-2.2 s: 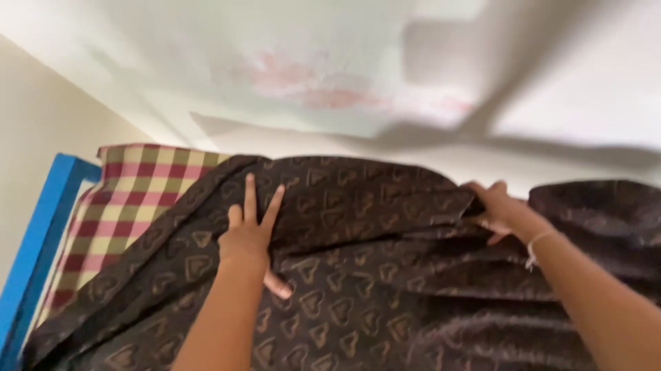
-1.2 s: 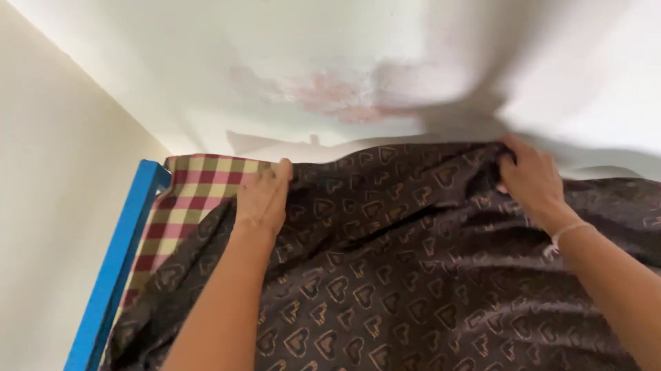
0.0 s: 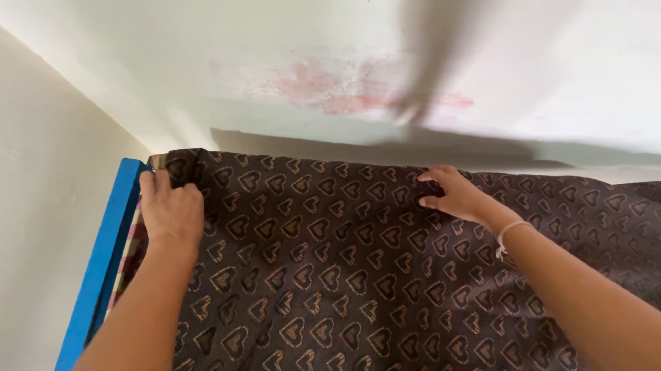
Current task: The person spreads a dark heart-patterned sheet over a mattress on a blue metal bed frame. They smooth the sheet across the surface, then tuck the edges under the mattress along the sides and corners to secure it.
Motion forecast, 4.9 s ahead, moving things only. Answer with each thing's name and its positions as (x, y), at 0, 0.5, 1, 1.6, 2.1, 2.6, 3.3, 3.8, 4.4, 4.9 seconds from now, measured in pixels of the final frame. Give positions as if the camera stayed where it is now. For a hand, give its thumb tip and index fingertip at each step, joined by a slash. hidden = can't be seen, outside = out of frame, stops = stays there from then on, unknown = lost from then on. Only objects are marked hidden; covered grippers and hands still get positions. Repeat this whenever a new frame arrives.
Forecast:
dark brown heart-patterned bedsheet: (382, 270) (397, 277) (409, 282) (404, 277) (415, 281) (408, 269) (362, 262) stops
left hand: (187, 205)/(183, 204) (179, 191)/(167, 180) (198, 191)/(194, 178) (278, 179)/(270, 178) (241, 177)/(239, 174) (264, 208)/(263, 173) (265, 206)/(265, 184) (224, 247)/(230, 224) outside outside
right hand: (419, 203)/(417, 181) (429, 215)/(430, 204) (456, 207)/(454, 198) (500, 193)/(505, 191) (475, 191)/(471, 177) (486, 211)/(495, 187) (437, 204)/(447, 188) (441, 209)/(452, 193) (357, 332)/(368, 275) outside/(388, 315)

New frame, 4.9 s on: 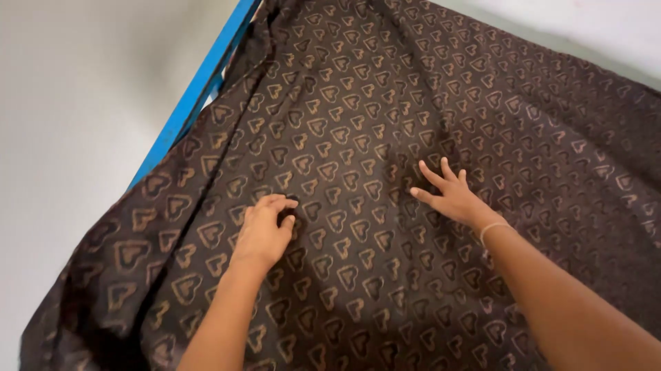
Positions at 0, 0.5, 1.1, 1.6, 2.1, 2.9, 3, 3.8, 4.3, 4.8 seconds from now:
dark brown heart-patterned bedsheet: (403, 185) (403, 185) (451, 180) (469, 190) (472, 203) (462, 202) (466, 194) (498, 216) (530, 226) (530, 238)
left hand: (291, 220)/(293, 204) (273, 278)/(274, 262) (265, 304)/(212, 292) (244, 252)/(245, 246) (193, 274)/(195, 265) (181, 349)/(110, 362) (207, 335)/(167, 328) (425, 364)/(428, 352) outside/(553, 369) (527, 365)/(501, 366)
right hand: (413, 193)/(423, 163) (379, 286)/(393, 245) (477, 346)/(486, 361) (483, 334)/(472, 329) (478, 354)/(470, 347) outside outside outside outside outside

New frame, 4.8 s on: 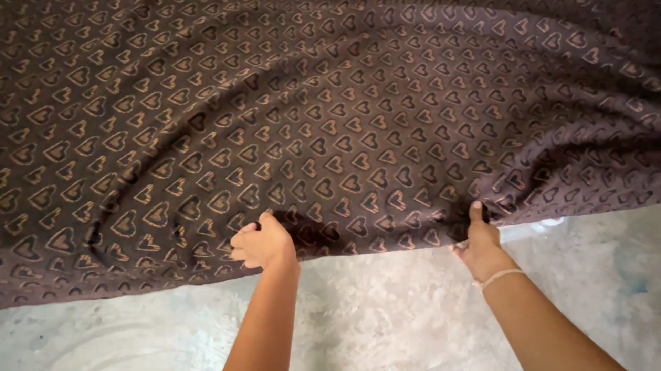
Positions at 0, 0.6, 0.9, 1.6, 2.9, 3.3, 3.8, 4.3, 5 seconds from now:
dark brown heart-patterned bedsheet: (310, 124) (329, 116) (337, 105) (393, 111) (397, 103) (375, 104) (328, 119) (311, 129) (299, 131)
left hand: (266, 215)/(253, 227) (257, 223)/(258, 234) (283, 257)/(281, 256) (377, 241)/(376, 246) (326, 253)/(333, 264) (289, 279)/(287, 277) (286, 256)/(258, 257) (256, 249)/(261, 258) (221, 264)/(224, 275)
right hand: (478, 203)/(470, 213) (476, 238)/(471, 246) (477, 244)/(472, 251) (593, 219)/(576, 229) (657, 220)/(655, 217) (530, 218)/(527, 223) (411, 225)/(414, 224) (427, 223)/(423, 221) (423, 233)/(409, 238)

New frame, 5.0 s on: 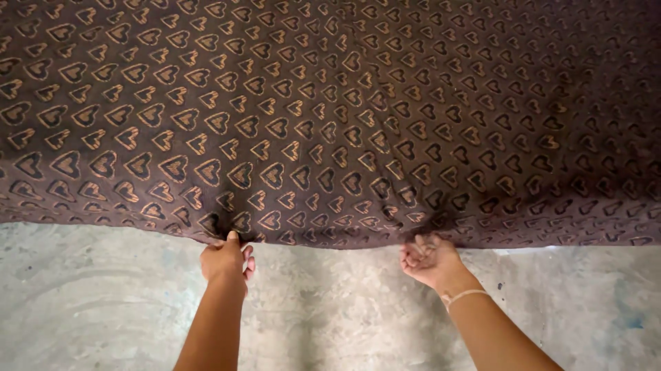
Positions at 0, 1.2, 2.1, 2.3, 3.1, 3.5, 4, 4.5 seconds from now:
dark brown heart-patterned bedsheet: (330, 115) (368, 105) (430, 107) (444, 106) (458, 115) (452, 104) (443, 91) (425, 92)
left hand: (234, 232)/(235, 243) (296, 196)/(292, 214) (458, 159)/(446, 167) (511, 150)/(497, 160) (605, 147)/(583, 155) (594, 150)/(575, 157) (551, 151)/(534, 122) (532, 168)/(526, 167)
right hand: (432, 235)/(417, 238) (584, 224)/(539, 221) (619, 222)/(605, 232) outside/(658, 245) outside outside outside outside

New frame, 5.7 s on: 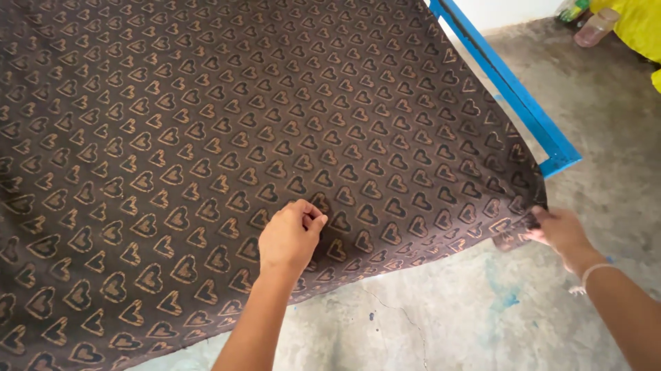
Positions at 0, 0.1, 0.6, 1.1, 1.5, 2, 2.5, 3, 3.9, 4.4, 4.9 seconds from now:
dark brown heart-patterned bedsheet: (238, 149) (239, 150) (238, 157) (108, 178) (108, 178) (108, 178) (108, 178) (108, 178) (33, 177) (31, 170) (52, 174)
left hand: (323, 219)/(315, 219) (321, 219)/(313, 220) (308, 232)/(307, 230) (169, 284)/(171, 276) outside outside outside outside outside outside outside
right hand: (534, 208)/(526, 220) (536, 212)/(531, 225) (528, 242)/(544, 234) (439, 222)/(452, 200) (261, 221)/(265, 196) (119, 243)/(117, 214) outside outside outside outside outside

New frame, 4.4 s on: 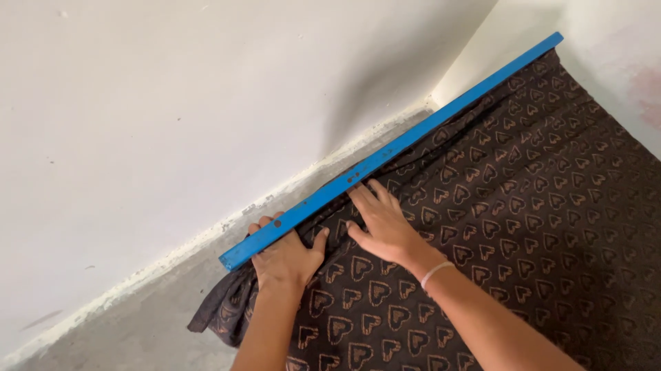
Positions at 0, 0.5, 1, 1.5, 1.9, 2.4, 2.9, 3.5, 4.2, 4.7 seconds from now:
dark brown heart-patterned bedsheet: (506, 237) (506, 246) (561, 284) (603, 345) outside outside outside outside outside outside
left hand: (324, 232)/(280, 221) (333, 256)/(308, 246) (348, 227)/(349, 221) (392, 233)/(365, 207) (435, 227)/(403, 228) (425, 240)/(406, 241) (418, 254)/(396, 252) (417, 242)/(393, 231) (389, 237)/(379, 245) (399, 324)/(390, 292)
right hand: (349, 227)/(351, 188) (375, 220)/(367, 214) (405, 202)/(408, 211) (394, 224)/(402, 234) (393, 244)/(403, 245) (412, 246)/(418, 254) (418, 287)/(412, 293) (361, 262)/(412, 259) (385, 280)/(407, 251) (405, 271)/(404, 277)

